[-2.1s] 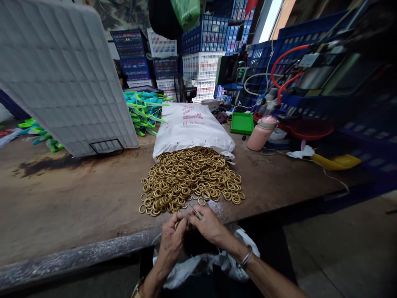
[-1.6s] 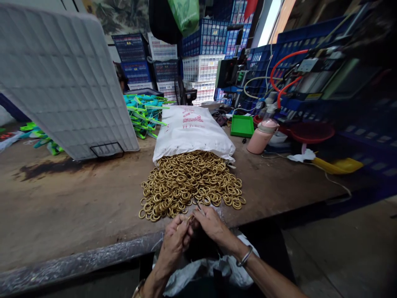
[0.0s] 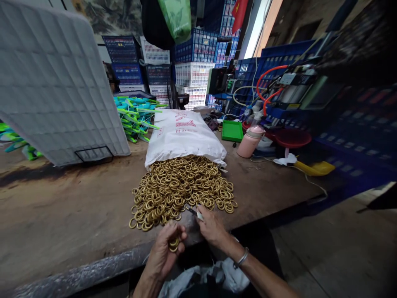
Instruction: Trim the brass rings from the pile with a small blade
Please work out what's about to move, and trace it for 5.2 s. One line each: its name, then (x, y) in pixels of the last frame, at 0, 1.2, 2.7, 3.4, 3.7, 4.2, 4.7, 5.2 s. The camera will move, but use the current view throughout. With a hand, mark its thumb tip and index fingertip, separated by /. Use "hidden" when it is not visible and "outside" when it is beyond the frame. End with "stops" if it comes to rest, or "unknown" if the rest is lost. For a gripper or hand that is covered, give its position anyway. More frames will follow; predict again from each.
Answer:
small blade with white handle: (197, 214) (193, 214) (186, 211) (199, 211) (202, 217) (202, 225) (207, 223) (196, 239)
brass ring: hidden hidden hidden (188, 221) (191, 226) (192, 231) (197, 236) (193, 246)
left hand: (177, 223)/(179, 226) (182, 223)/(183, 232) (183, 255)/(181, 250) (187, 244)/(187, 238) (190, 238)/(194, 232) (197, 233)/(194, 244) (197, 239)/(200, 245) (199, 243)/(197, 254)
right hand: (199, 217)/(196, 218) (186, 217)/(188, 225) (193, 213)/(190, 210) (190, 218)/(194, 220) (193, 225)/(197, 226) (194, 225)/(195, 231) (199, 224)/(200, 234) (208, 243)/(199, 238)

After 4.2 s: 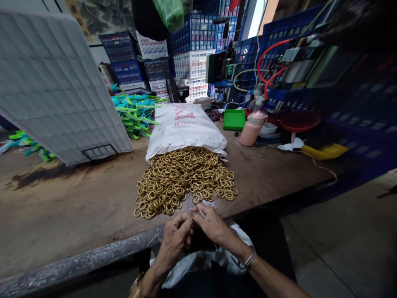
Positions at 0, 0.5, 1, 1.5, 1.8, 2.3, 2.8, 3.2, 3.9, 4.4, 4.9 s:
small blade with white handle: (200, 212) (205, 210) (196, 225) (193, 200) (195, 198) (194, 212) (197, 208) (197, 211) (192, 219) (192, 218) (197, 200)
brass ring: (190, 217) (196, 221) (190, 229) (186, 235) (183, 238) hidden hidden hidden hidden hidden hidden
brass ring: hidden hidden hidden hidden hidden (190, 217) (187, 216) (186, 217) (184, 221) (184, 221) (186, 227)
left hand: (194, 218)/(193, 228) (195, 224)/(198, 230) (195, 227)/(195, 237) (188, 229)/(190, 230) (184, 223)/(186, 229) (189, 212)/(189, 216) (186, 215)/(187, 218) (189, 215)/(189, 225) (188, 216)/(187, 222) (187, 219)/(189, 228) (186, 223)/(187, 224)
right hand: (193, 212)/(194, 218) (198, 211)/(199, 220) (208, 228)/(199, 224) (200, 203)/(198, 196) (202, 202)/(198, 198) (193, 213)/(192, 215) (190, 208)/(192, 221) (189, 211)/(191, 218) (199, 223)/(193, 222) (202, 220)/(196, 215) (202, 202)/(201, 198)

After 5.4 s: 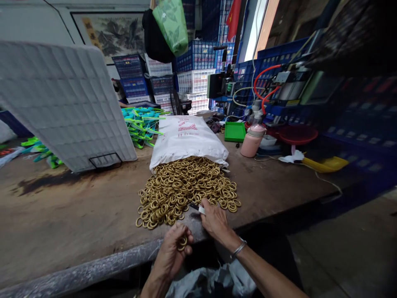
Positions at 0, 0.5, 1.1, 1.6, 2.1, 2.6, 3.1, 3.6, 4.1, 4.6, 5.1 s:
small blade with white handle: (199, 209) (198, 209) (196, 213) (205, 212) (209, 209) (202, 211) (194, 222) (198, 215) (201, 208) (200, 207) (196, 210)
brass ring: hidden hidden hidden (202, 214) (203, 213) (192, 217) (186, 218) (188, 225) hidden hidden hidden
left hand: (186, 225)/(185, 230) (189, 225)/(184, 231) (190, 222)/(185, 230) (205, 211)/(203, 218) (205, 214)/(205, 224) (193, 215)/(194, 225) (187, 216)/(188, 224) (184, 223)/(187, 234) (184, 222)/(186, 221) (188, 216)/(188, 213) (185, 213)/(187, 221)
right hand: (205, 213)/(202, 207) (205, 214)/(202, 209) (203, 216)/(200, 212) (205, 214)/(203, 215) (204, 210)/(206, 216) (194, 214)/(197, 219) (199, 226)/(194, 228) (205, 219)/(200, 216) (207, 212)/(203, 209) (191, 206)/(189, 213) (187, 210)/(185, 219)

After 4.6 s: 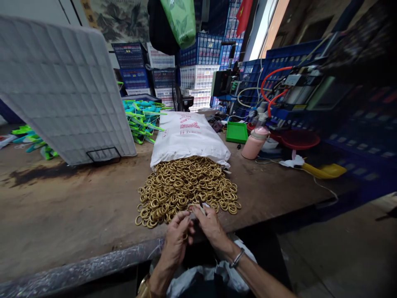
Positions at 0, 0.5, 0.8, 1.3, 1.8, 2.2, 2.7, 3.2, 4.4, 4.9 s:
small blade with white handle: (202, 208) (197, 211) (199, 211) (197, 214) (194, 219) (192, 221) (199, 199) (197, 202) (198, 212) (197, 206)
brass ring: (191, 209) (187, 212) (188, 215) (188, 219) (186, 218) (186, 219) hidden hidden hidden hidden
left hand: (190, 217)/(189, 214) (186, 213)/(188, 222) (189, 218)/(190, 224) (188, 217)/(190, 225) (185, 216)/(186, 223) (186, 220)/(185, 229) (184, 220)/(187, 226) (185, 220)/(184, 223) (187, 215)/(187, 222) (185, 213)/(187, 221)
right hand: (192, 207)/(190, 213) (189, 211)/(186, 219) (190, 209)/(189, 213) (191, 212)/(194, 221) (197, 222)/(191, 224) (198, 226)/(191, 225) (203, 202)/(201, 197) (202, 205)/(199, 202) (190, 212)/(188, 213) (188, 209)/(189, 214)

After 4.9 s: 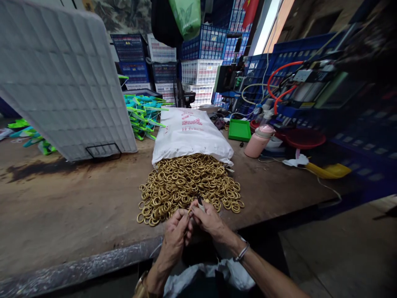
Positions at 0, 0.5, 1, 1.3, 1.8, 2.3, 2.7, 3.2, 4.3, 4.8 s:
small blade with white handle: (201, 205) (201, 205) (197, 215) (196, 218) (204, 206) (204, 203) (201, 211) (203, 213) (207, 219) (205, 208)
brass ring: hidden hidden hidden hidden hidden hidden (195, 216) (194, 218) (200, 254) hidden
left hand: (189, 212)/(190, 220) (191, 213)/(193, 221) (190, 214)/(189, 222) (193, 219)/(189, 228) (185, 218)/(186, 220) (192, 219)/(188, 223) (195, 213)/(195, 216) (193, 218)/(195, 228) (200, 253)/(198, 265) (190, 250)/(188, 247)
right hand: (191, 207)/(192, 213) (193, 206)/(195, 215) (199, 219)/(197, 224) (204, 222)/(196, 221) (205, 208)/(204, 206) (205, 207)/(204, 204) (202, 215)/(198, 214) (195, 213)/(199, 220) (216, 227)/(209, 222) (205, 210)/(205, 208)

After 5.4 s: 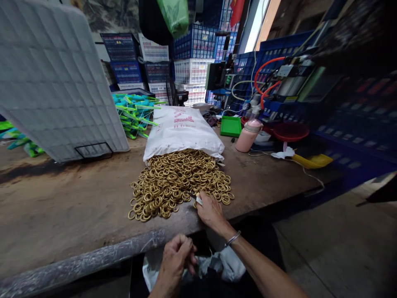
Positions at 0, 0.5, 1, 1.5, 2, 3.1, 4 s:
small blade with white handle: (197, 199) (199, 203) (198, 204) (199, 206) (193, 219) (191, 215) (196, 209)
brass ring: hidden (193, 205) (188, 208) (190, 213) (186, 216) (185, 218) hidden
brass ring: hidden hidden hidden hidden (197, 204) (197, 204) (192, 211)
left hand: (191, 235)/(192, 249) (194, 209)/(195, 205) (187, 213)/(190, 212) (191, 213)/(192, 221) (189, 215)/(189, 223) (189, 220)/(189, 230) (183, 212)/(183, 214)
right hand: (200, 202)/(199, 201) (194, 205)/(192, 207) (191, 203)/(189, 206) (192, 207)/(193, 212) (200, 226)/(192, 224) (203, 220)/(196, 213) (196, 211)/(194, 209)

